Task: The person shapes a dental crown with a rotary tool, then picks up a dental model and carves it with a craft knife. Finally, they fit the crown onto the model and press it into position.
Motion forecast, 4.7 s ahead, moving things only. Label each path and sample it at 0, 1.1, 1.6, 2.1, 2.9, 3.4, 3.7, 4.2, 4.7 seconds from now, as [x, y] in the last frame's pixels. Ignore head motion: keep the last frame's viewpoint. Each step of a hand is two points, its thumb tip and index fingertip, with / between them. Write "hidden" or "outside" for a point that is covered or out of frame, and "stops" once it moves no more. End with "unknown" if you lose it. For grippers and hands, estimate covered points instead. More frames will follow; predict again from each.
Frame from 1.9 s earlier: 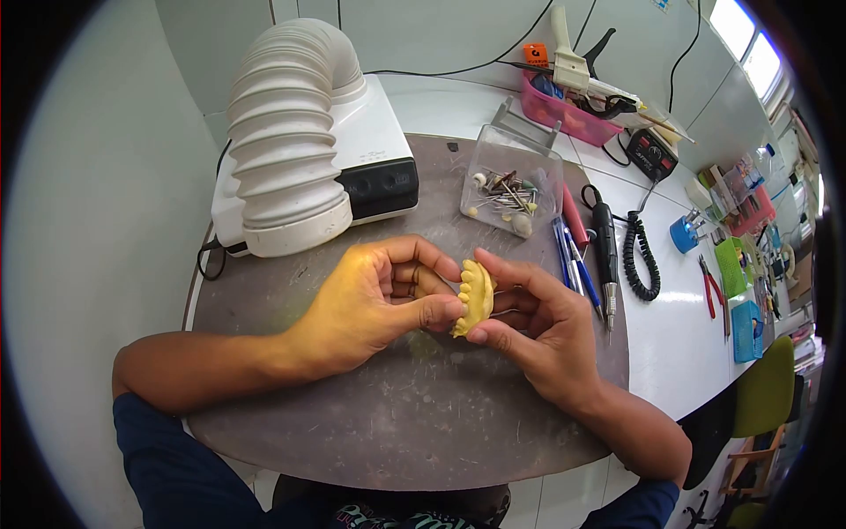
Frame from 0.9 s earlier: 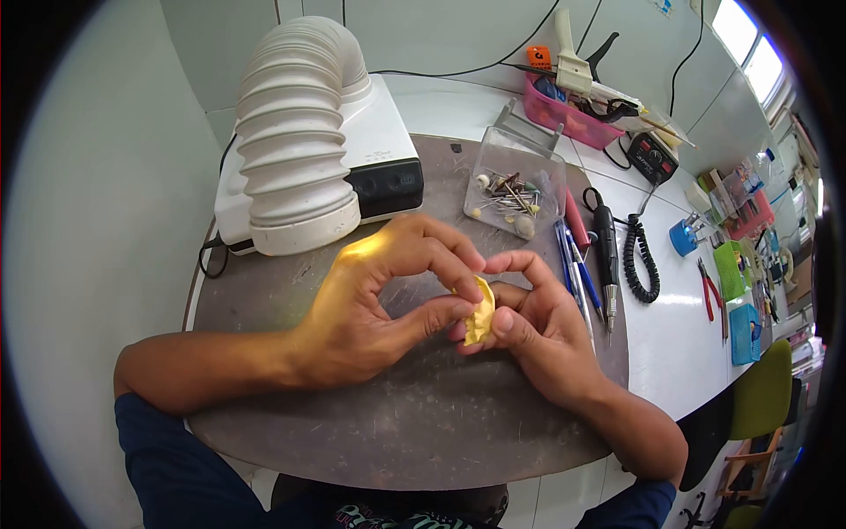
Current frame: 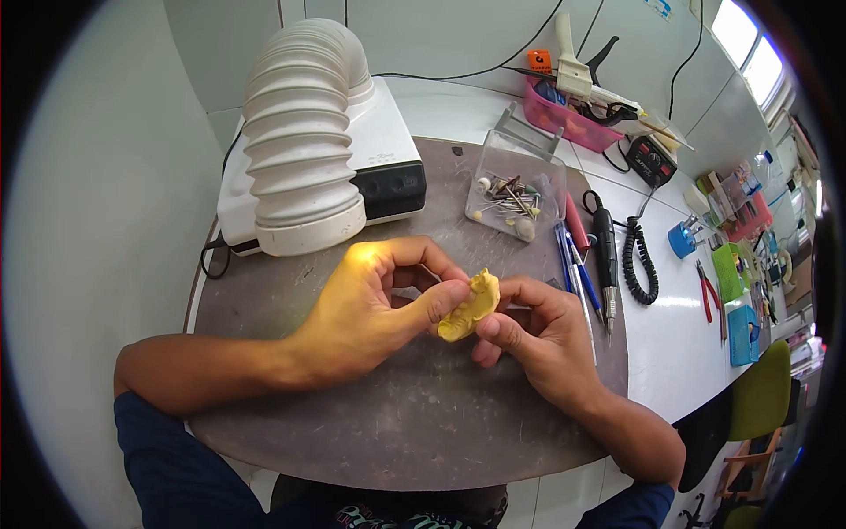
yellow dental model: [472, 305] [472, 306] [472, 305] [472, 306] [470, 308] [468, 349] [466, 353] [476, 368] [479, 369]
silver craft knife: [583, 296] [583, 296] [583, 296] [583, 296] [583, 296] [583, 296] [594, 314] [611, 402] [549, 353]
small ivory dental crown: hidden hidden hidden hidden hidden [471, 340] [473, 346] [487, 366] [490, 356]
left hand: [462, 292]/[459, 288] [464, 294]/[460, 289] [465, 288]/[461, 287] [462, 291]/[458, 287] [466, 304]/[460, 290] [467, 348]/[463, 330] [464, 363]/[472, 327] [460, 387]/[474, 343] [462, 382]/[476, 350]
right hand: [478, 323]/[470, 295] [481, 311]/[477, 281] [483, 311]/[481, 274] unknown

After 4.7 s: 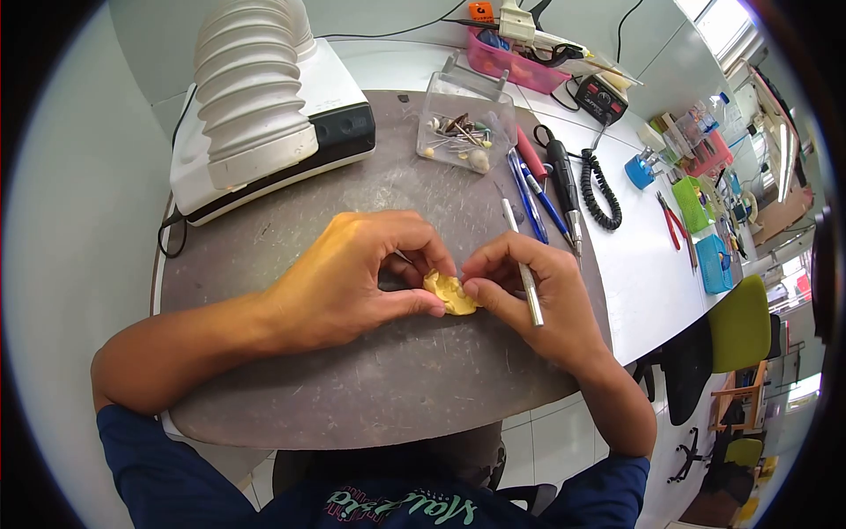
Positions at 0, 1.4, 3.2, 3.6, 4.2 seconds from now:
yellow dental model: [452, 294] [452, 291] [457, 335] stops
silver craft knife: [522, 262] [528, 248] [518, 387] stops
small ivory dental crown: [461, 282] [473, 259] [497, 264] stops
left hand: [437, 310]/[446, 274] [435, 304]/[444, 271] [440, 363]/[450, 323] stops
right hand: [474, 282]/[476, 269] [480, 267]/[483, 250] [493, 379]/[516, 373] stops

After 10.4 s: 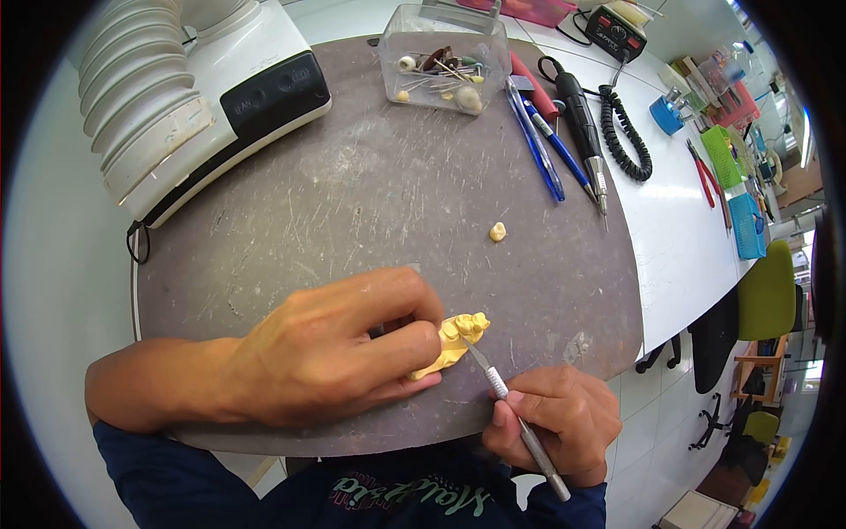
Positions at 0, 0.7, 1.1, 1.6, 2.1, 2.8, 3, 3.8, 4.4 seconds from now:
yellow dental model: [446, 344] [410, 248] [388, 179] [393, 184] [394, 189] [398, 192] [399, 193] [401, 200] [400, 204]
silver craft knife: [516, 414] [624, 188] [435, 118] stops
small ivory dental crown: [497, 231] [497, 231] [495, 231] [437, 175] [428, 197] [424, 207] [425, 207] [425, 215] [426, 220]
left hand: [425, 375]/[428, 346] [409, 296]/[422, 230] [372, 185]/[382, 141] [378, 190]/[393, 143] [393, 205]/[400, 154] [387, 200]/[397, 154] unknown
right hand: [488, 395]/[517, 395] [597, 211]/[592, 180] [514, 222]/[508, 190] [449, 173]/[443, 155] [433, 200]/[430, 180] [437, 186]/[432, 175] [436, 188]/[430, 179] [427, 197]/[431, 194] [427, 200]/[430, 196]

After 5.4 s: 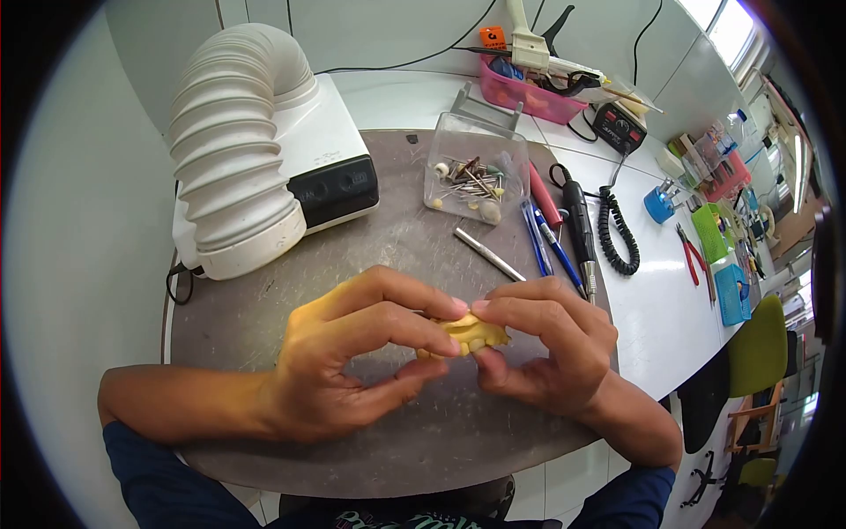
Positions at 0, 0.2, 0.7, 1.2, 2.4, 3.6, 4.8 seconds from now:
yellow dental model: [464, 336] [458, 343] [456, 349] [434, 301] [449, 289] [448, 305] [447, 312]
small ivory dental crown: [475, 345] [475, 353] [476, 361] [448, 312] [440, 302] [435, 318] [436, 318]
left hand: [434, 369]/[445, 346] [434, 370]/[446, 323] [440, 374]/[447, 325] [431, 312]/[421, 276] [422, 295]/[419, 280] [424, 316]/[418, 301] [427, 307]/[424, 303]
right hand: [477, 337]/[488, 299] [474, 343]/[489, 306] [474, 351]/[488, 316] [456, 311]/[460, 295] [463, 305]/[453, 275] [454, 324]/[449, 267] [455, 325]/[449, 277]

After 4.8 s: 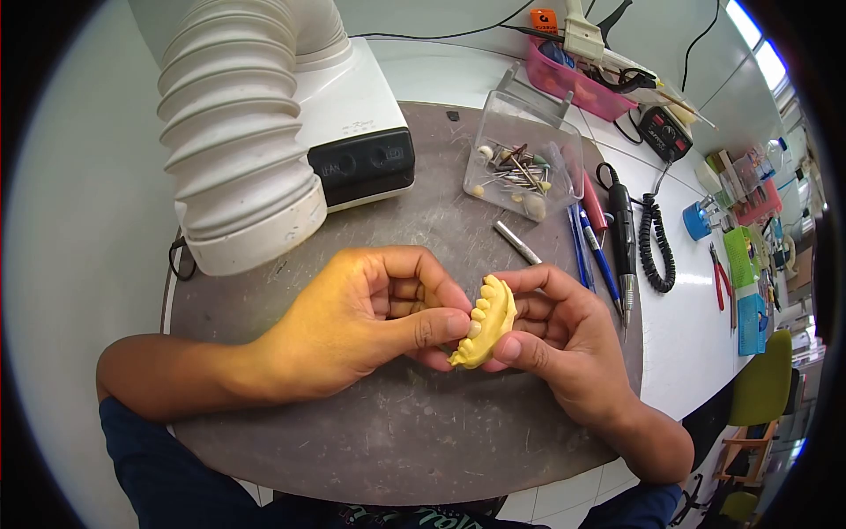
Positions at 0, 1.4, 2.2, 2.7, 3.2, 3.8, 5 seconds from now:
left hand: [466, 318]/[461, 309] [467, 328]/[463, 308] [468, 329]/[467, 300] [465, 332]/[467, 300] [464, 335]/[466, 300] [464, 331]/[465, 294] [463, 344]/[467, 292]

